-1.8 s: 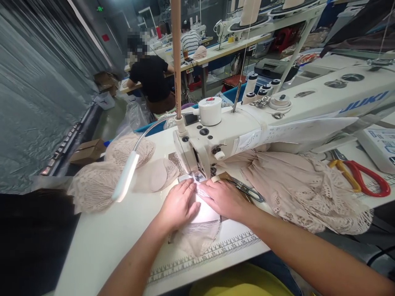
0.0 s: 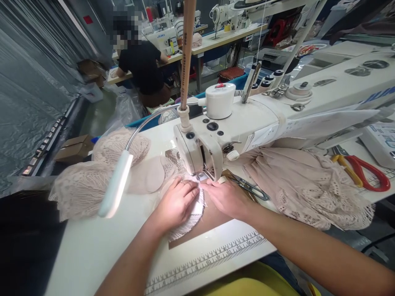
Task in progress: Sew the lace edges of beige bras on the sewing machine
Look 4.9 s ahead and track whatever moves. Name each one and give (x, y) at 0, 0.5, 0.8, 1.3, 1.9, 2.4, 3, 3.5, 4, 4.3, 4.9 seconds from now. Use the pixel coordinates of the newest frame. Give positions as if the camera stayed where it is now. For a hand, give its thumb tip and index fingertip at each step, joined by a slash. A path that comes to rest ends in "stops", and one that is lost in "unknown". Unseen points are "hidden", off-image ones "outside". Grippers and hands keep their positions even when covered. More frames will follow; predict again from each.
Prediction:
beige lace bra cup with pad: (190, 210) (190, 209) (189, 207) (188, 203) (184, 193) (179, 191) (179, 191) (179, 190) (179, 184) stops
left hand: (191, 199)/(202, 191) (192, 197)/(202, 187) (192, 196)/(202, 186) (192, 196)/(201, 185) (193, 196)/(195, 180) (178, 209)/(180, 205) (177, 217)/(179, 218) (182, 220)/(190, 213) (194, 207)/(201, 191) (196, 204)/(200, 189) (194, 206)/(200, 193)
right hand: (209, 189)/(201, 188) (209, 188)/(201, 186) (209, 188)/(201, 186) (209, 188)/(204, 191) (210, 188)/(200, 186) (212, 198)/(202, 201) (210, 206)/(202, 208) (211, 195)/(198, 193) (215, 196)/(202, 193) (212, 193)/(201, 190) (215, 197)/(202, 197)

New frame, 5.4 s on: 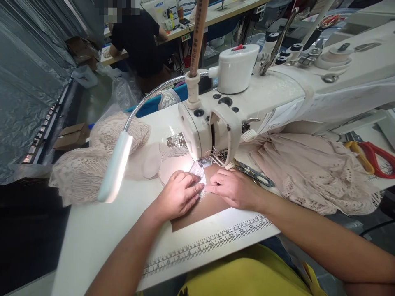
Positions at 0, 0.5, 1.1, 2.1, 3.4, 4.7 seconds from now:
beige lace bra cup with pad: (181, 169) (181, 169) (181, 166) (176, 160) (190, 182) (186, 178)
left hand: (198, 195)/(205, 186) (199, 195)/(205, 186) (199, 183)/(204, 173) (191, 177)/(200, 168) (205, 195)/(202, 188) (204, 189)/(206, 182)
right hand: (218, 189)/(207, 191) (217, 191)/(207, 191) (217, 192)/(209, 192) (215, 176)/(202, 171) (220, 174)/(213, 176) (215, 189)/(215, 191)

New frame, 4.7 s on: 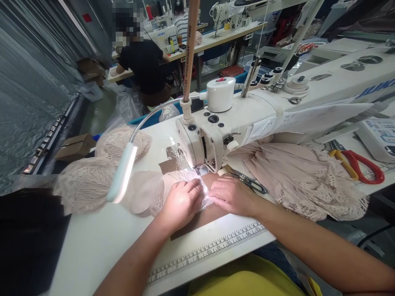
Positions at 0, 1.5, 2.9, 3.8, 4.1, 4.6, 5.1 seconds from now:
beige lace bra cup with pad: (184, 185) (177, 177) (171, 171) (186, 217) (186, 220) (200, 234) (199, 234)
small black thread snips: (247, 181) (247, 181) (247, 181) (234, 172) (236, 178) (208, 195) (205, 189)
left hand: (201, 196)/(203, 189) (192, 188)/(199, 177) (189, 181)/(187, 170) (179, 204)/(174, 182) (181, 198)/(178, 184) (196, 203)/(193, 188) (199, 204)/(200, 206)
right hand: (211, 195)/(212, 198) (209, 189)/(209, 190) (206, 190)/(201, 182) (244, 176)/(239, 176) (239, 181)/(238, 181) (200, 200)/(209, 205) (199, 191)/(203, 196)

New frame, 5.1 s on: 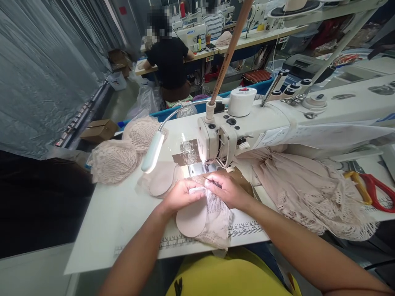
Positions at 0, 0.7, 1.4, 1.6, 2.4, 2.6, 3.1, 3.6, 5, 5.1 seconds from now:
beige lace bra cup with pad: (201, 218) (202, 219) (201, 222) (202, 222) (198, 200) (199, 201) (203, 202) (201, 197) (199, 193) (198, 193)
small black thread snips: (212, 182) (212, 190) (211, 191) (211, 189) (213, 190) (212, 189) (218, 177) (213, 189) stops
left hand: (205, 194)/(205, 196) (206, 194)/(204, 198) (209, 198)/(196, 202) (210, 198)/(203, 201) (196, 172)/(194, 174) (194, 172)/(196, 170) (203, 191)/(206, 182) (200, 186)/(200, 174) (197, 182)/(206, 175) (201, 183)/(208, 177)
right hand: (207, 182)/(209, 188) (208, 194)/(205, 193) (206, 193)/(206, 194) (205, 195)/(208, 191) (217, 191)/(206, 185) (217, 191)/(206, 182) (217, 178)/(218, 177) (220, 188)/(216, 190) (219, 186)/(211, 182) (220, 187)/(211, 183)

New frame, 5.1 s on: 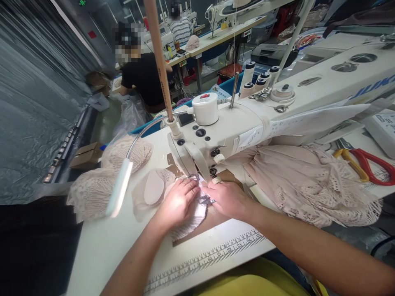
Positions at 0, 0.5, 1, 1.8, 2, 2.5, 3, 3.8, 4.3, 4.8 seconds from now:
beige lace bra cup with pad: (193, 210) (190, 209) (188, 207) (185, 202) (184, 198) (180, 196) (192, 239) (198, 244) (200, 241) (232, 245)
beige lace bra cup with pad: (152, 190) (152, 190) (152, 190) (152, 190) (152, 190) (152, 190) (152, 190) (152, 190) (150, 202) (156, 256)
small black thread snips: (208, 199) (206, 198) (207, 200) (206, 198) (205, 197) (206, 195) (207, 200) (209, 200) (206, 234) (211, 201)
left hand: (193, 198)/(200, 188) (198, 200)/(201, 185) (195, 199)/(202, 189) (194, 197)/(200, 187) (193, 194)/(197, 183) (191, 193)/(192, 179) (186, 227)/(184, 203) (185, 207)/(188, 207) (161, 189)/(159, 180) (168, 202)/(167, 207)
right hand: (214, 197)/(205, 193) (210, 194)/(201, 187) (211, 197)/(202, 191) (213, 196)/(202, 189) (213, 195)/(202, 187) (212, 194)/(200, 187) (206, 201)/(193, 193) (214, 200)/(198, 193) (212, 226)/(209, 232) (208, 210)/(201, 206)

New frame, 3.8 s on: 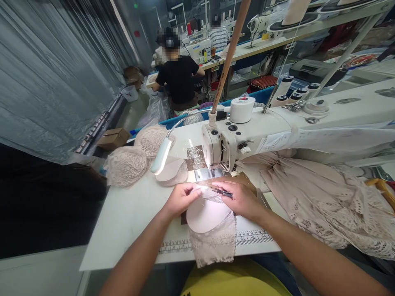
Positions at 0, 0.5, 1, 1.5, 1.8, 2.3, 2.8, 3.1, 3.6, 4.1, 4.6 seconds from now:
beige lace bra cup with pad: (210, 220) (210, 221) (242, 225) (240, 219) stops
beige lace bra cup with pad: (172, 172) (175, 178) (187, 208) (194, 213) (195, 214) (195, 222) (196, 223) (196, 223) (197, 225) (194, 222) (194, 220)
small black thread snips: (222, 192) (214, 220) (226, 192) (212, 190) (213, 190) (216, 185) (215, 194) (216, 194) (213, 195) (217, 201) (211, 192)
left hand: (201, 191)/(202, 193) (178, 175)/(178, 167) (187, 184)/(184, 189) (199, 197)/(199, 179) (206, 201)/(203, 177) (208, 200)/(205, 201) (208, 201)/(205, 204) (208, 201)/(204, 203) (210, 203)/(206, 206) (188, 202)/(187, 201) (203, 202)/(202, 194)
right hand: (227, 194)/(212, 185) (221, 215)/(217, 219) (222, 198)/(215, 194) (206, 195)/(210, 200) (206, 195)/(211, 201) (211, 186)/(206, 186) (211, 198)/(207, 196) (213, 198)/(209, 196) (208, 195)/(207, 197) (209, 201)/(216, 207) (204, 196)/(206, 199)

